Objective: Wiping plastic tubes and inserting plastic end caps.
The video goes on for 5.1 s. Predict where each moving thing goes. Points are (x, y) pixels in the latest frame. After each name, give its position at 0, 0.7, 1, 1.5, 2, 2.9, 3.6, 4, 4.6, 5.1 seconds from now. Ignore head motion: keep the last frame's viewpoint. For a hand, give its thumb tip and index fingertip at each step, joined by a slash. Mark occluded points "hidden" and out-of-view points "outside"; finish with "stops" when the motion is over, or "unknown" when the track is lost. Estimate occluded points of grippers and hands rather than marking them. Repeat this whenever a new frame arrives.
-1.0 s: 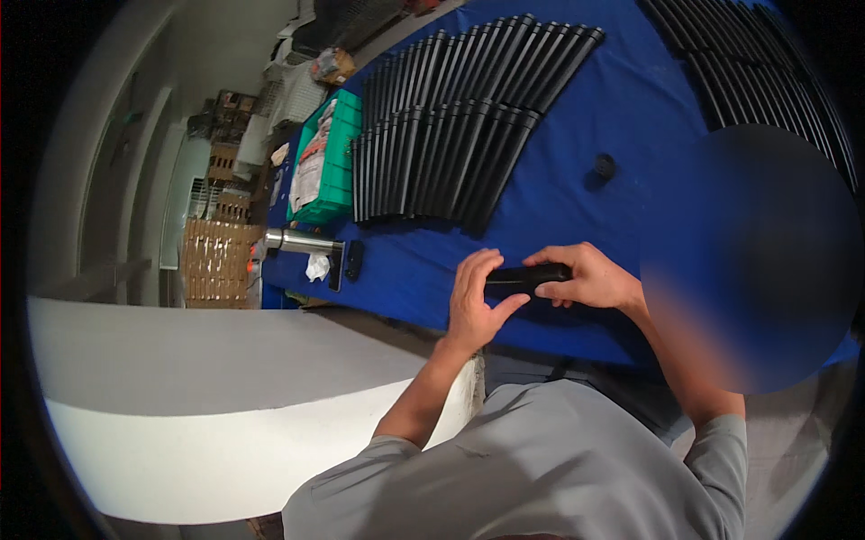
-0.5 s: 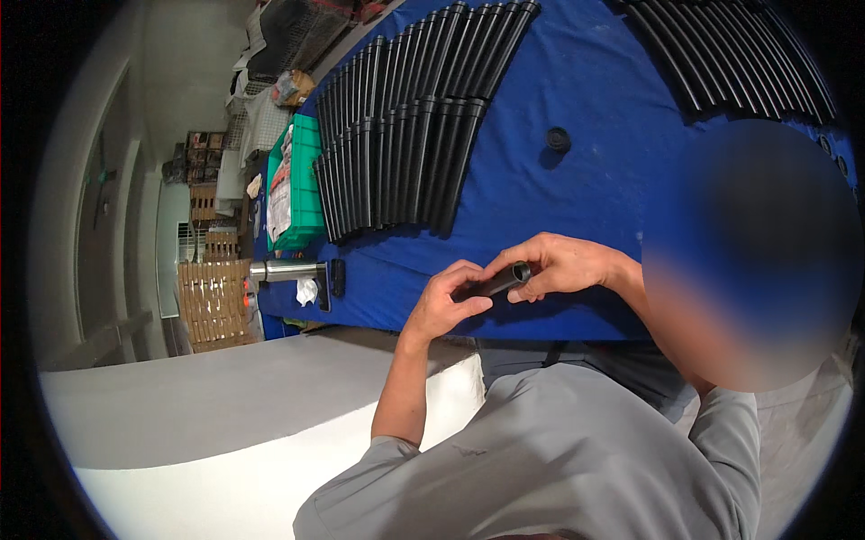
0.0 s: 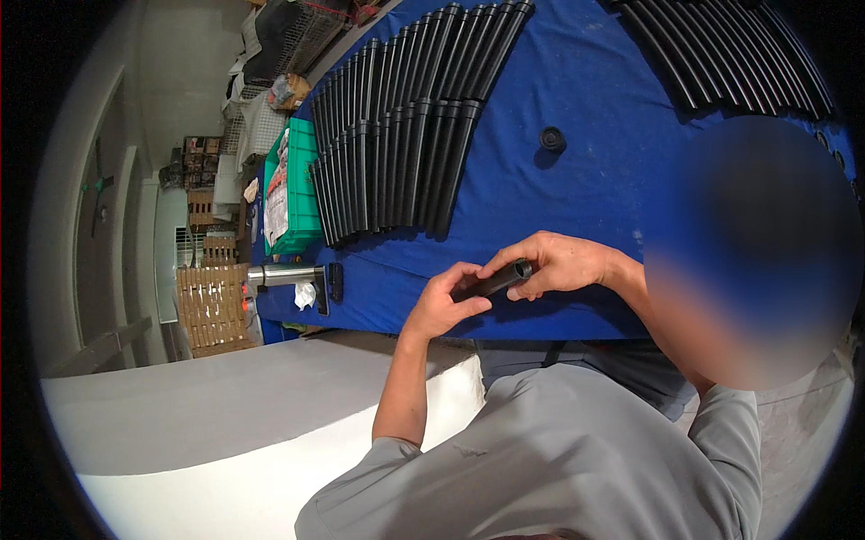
black plastic tube: (489, 283) (471, 279) (444, 267) (475, 268) (489, 274) (491, 273) (492, 264) (490, 264) (459, 261) (457, 250)
black plastic end cap: (551, 139) (551, 139) (551, 139) (551, 139) (551, 139) (551, 139) (551, 139) (551, 139) (551, 139) (575, 120)
left hand: (489, 299)/(487, 277) (474, 298)/(470, 279) (425, 272)/(427, 252) (478, 270)/(459, 256) (487, 291)/(480, 265) (492, 288)/(482, 265) (491, 276)/(480, 250) (486, 270)/(469, 247) (492, 250)/(487, 228) (489, 243)/(487, 227)
right hand: (512, 297)/(483, 279) (498, 298)/(471, 270) (499, 306)/(475, 257) (508, 276)/(491, 259) (514, 292)/(481, 269) (513, 288)/(484, 265) (512, 278)/(488, 253) (517, 264)/(502, 241) (540, 193)/(537, 158) (580, 145)/(560, 129)

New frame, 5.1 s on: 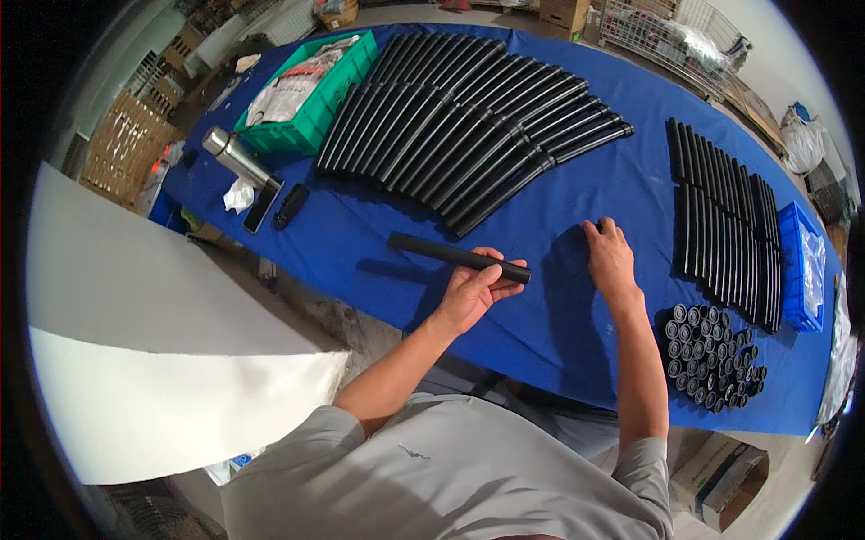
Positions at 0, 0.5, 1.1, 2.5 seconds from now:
black plastic tube: (458, 256) (464, 259) (461, 261) (467, 273)
black plastic end cap: (604, 224) (539, 276) (534, 285) (535, 291)
left hand: (493, 268)/(498, 254) (493, 269)/(497, 254) (491, 272)/(496, 258) (447, 268)/(455, 258)
right hand: (593, 242)/(587, 221) (531, 286)/(530, 266) (525, 293)/(529, 272) (515, 299)/(519, 284)

